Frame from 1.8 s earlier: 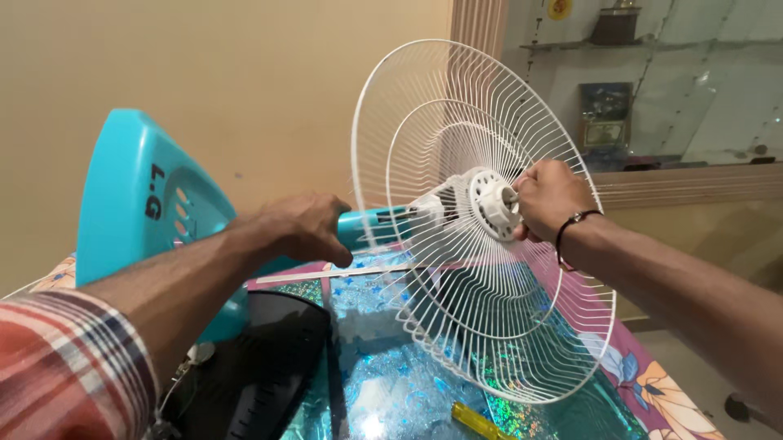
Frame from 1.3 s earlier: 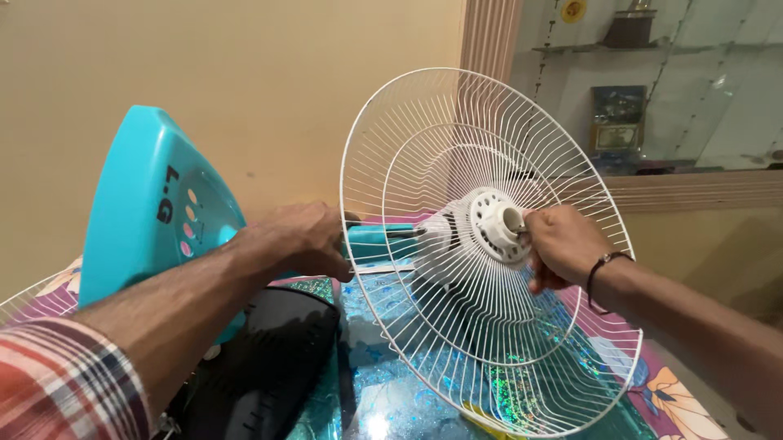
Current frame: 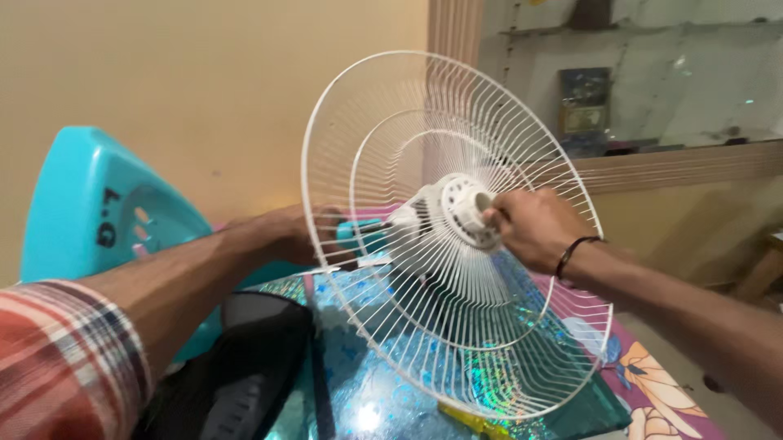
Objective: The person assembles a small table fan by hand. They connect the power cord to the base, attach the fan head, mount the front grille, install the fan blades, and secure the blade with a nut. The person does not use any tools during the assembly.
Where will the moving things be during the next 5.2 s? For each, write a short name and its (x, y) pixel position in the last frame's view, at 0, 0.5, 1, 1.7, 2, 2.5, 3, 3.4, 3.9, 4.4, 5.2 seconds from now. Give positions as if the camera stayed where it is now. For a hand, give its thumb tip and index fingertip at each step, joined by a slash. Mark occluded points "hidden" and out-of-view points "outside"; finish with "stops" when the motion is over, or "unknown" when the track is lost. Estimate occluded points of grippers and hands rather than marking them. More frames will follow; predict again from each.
teal table fan with white rear grille: (422, 222) (422, 225) (413, 232) (405, 238) (400, 237) (396, 241) (393, 240) (400, 231) (428, 227) (427, 229) (407, 238)
left hand: (357, 277)/(370, 270) (352, 275)/(337, 258) (342, 281)/(344, 267) (309, 290)/(315, 289) (320, 288)/(324, 266) (298, 288)/(317, 283) (308, 283)/(317, 263) (345, 283)/(320, 248) (372, 262)/(338, 231) (382, 246)/(365, 219) (357, 283)/(349, 240)
right hand: (486, 213)/(498, 228) (490, 214)/(501, 234) (484, 220)/(485, 240) (476, 213)/(504, 187) (519, 213)/(578, 158) (557, 304)/(553, 307) (581, 255)/(561, 274) (580, 242)/(562, 259) (592, 260)/(589, 265) (590, 257)/(581, 273) (557, 148)/(567, 164)

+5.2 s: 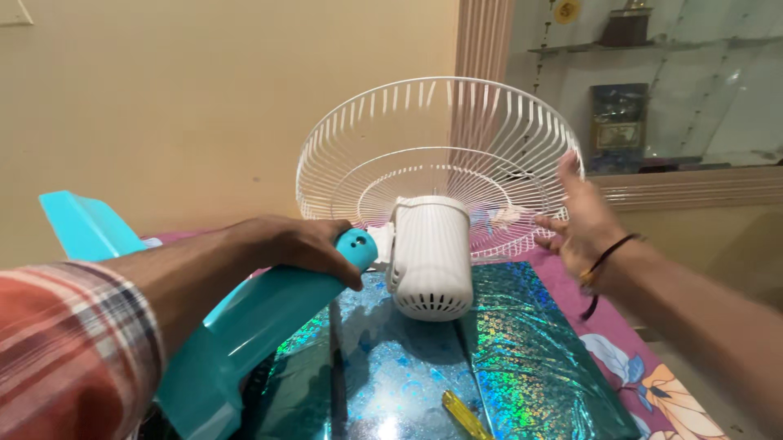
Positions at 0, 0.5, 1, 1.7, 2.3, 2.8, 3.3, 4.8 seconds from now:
teal table fan with white rear grille: (410, 247) (410, 250) (412, 252) (423, 251) (422, 249) (420, 248) (424, 233) (422, 274)
left hand: (357, 289)/(355, 248) (358, 296)/(346, 251) (360, 303)/(352, 263) (357, 310)/(387, 241) (418, 285)/(377, 250) (413, 279)/(373, 255) (406, 269)/(382, 220) (373, 284)/(382, 261)
right hand: (561, 157)/(576, 174) (412, 278)/(463, 264) (431, 277)/(449, 267) (449, 277)/(464, 243) (441, 269)/(461, 246) (434, 271)/(452, 243) (440, 280)/(493, 216) (473, 209)/(464, 196)

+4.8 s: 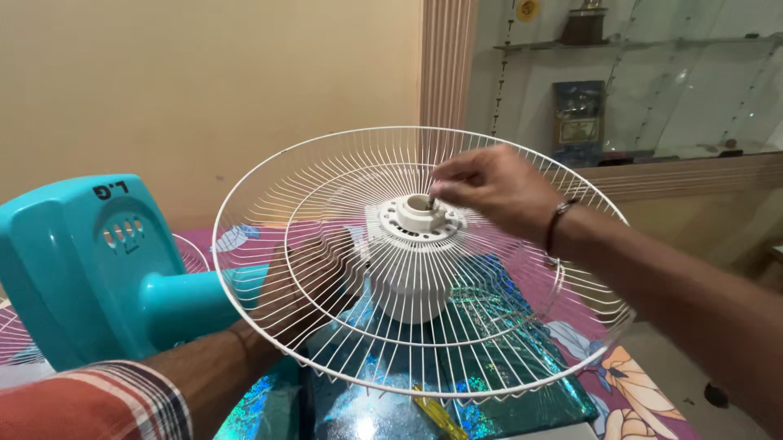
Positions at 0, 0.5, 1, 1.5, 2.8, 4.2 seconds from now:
teal table fan with white rear grille: (391, 259) (394, 254) (395, 256) (394, 260) (384, 249) (376, 253)
left hand: (344, 270)/(352, 247) (336, 272)/(346, 251) (334, 286)/(345, 257) (335, 274)/(337, 263) (298, 310)/(294, 250) (419, 267)/(378, 201)
right hand: (440, 193)/(433, 180) (438, 203)/(441, 205) (432, 199)/(453, 205) (412, 197)/(428, 202) (410, 207)/(426, 205) (398, 208)/(410, 205)

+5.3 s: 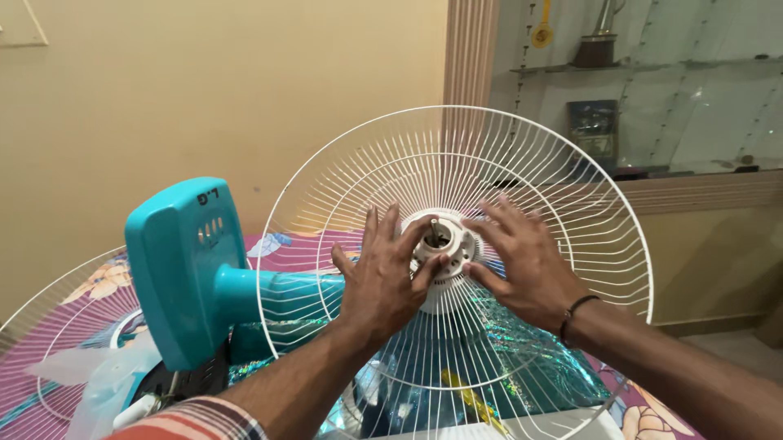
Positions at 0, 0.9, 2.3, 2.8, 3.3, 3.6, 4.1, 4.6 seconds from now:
teal table fan with white rear grille: (418, 266) (419, 263) (399, 257) stops
left hand: (444, 261)/(430, 222) (429, 239)/(426, 227) (356, 254)/(351, 229) (309, 346)/(272, 272) (317, 301)/(287, 213) (265, 302)/(243, 237) (126, 394)/(104, 371) outside
right hand: (465, 269)/(465, 224) (576, 240)/(575, 235) (566, 257)/(624, 200) (503, 312)/(530, 242) (382, 291)/(421, 208) (389, 305)/(427, 237) (277, 386)/(276, 376) (252, 359)/(255, 352)

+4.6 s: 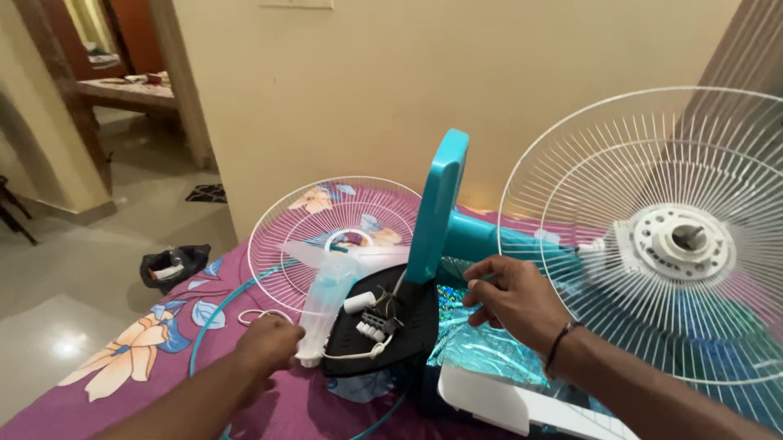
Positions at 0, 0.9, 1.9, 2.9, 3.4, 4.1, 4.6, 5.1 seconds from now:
translucent three-blade fan rotor: (339, 265) (338, 269) (301, 235) (311, 139) (323, 141) (354, 141) (459, 157) (738, 277)
left hand: (299, 339)/(297, 345) (323, 316)/(329, 330) (283, 276)/(300, 279) (255, 180)/(272, 198) (261, 179)/(270, 207) (200, 135)/(199, 141) (313, 126)/(315, 110) (479, 174)/(477, 176)
right hand: (470, 286)/(466, 283) (445, 307)/(440, 309) (413, 321)/(421, 311) (369, 148)/(378, 101) (345, 190)/(358, 103) (344, 184)/(374, 93) (443, 207)/(496, 145) (711, 342)/outside

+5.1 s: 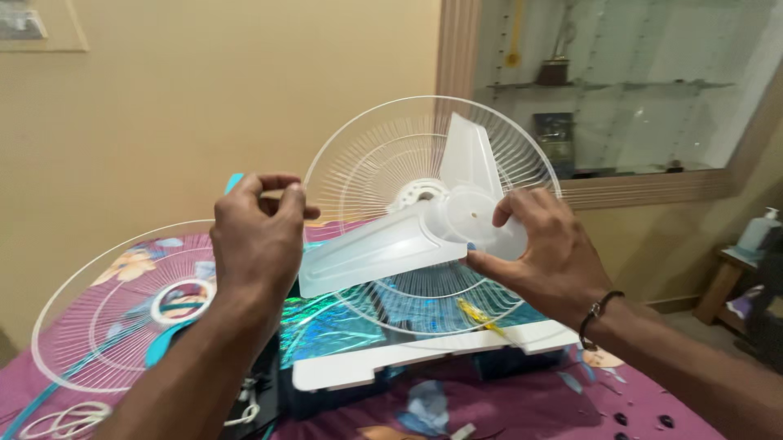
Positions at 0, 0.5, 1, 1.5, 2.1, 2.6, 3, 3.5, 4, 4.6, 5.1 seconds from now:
translucent three-blade fan rotor: (471, 216) (514, 215) (477, 188) (444, 185) (439, 165) (457, 175) (459, 168) (443, 149) (396, 107) (404, 156) (439, 154)
left hand: (296, 186)/(297, 188) (399, 206)/(404, 204) (376, 202)/(367, 196) (341, 181)/(342, 182) (375, 184)/(362, 162) (412, 187)/(371, 186) (480, 185)/(440, 173) (462, 176)/(410, 159) (391, 128)/(388, 120) (394, 174)/(406, 173) (423, 155)/(410, 160)
right hand: (469, 261)/(503, 227) (509, 257)/(542, 226) (469, 222)/(499, 178) (470, 178)/(480, 173) (460, 158)/(455, 169) (477, 166)/(461, 178) (477, 164)/(461, 179) (474, 136)/(455, 150) (471, 151)/(463, 147) (457, 150)/(444, 153) (455, 153)/(436, 156)

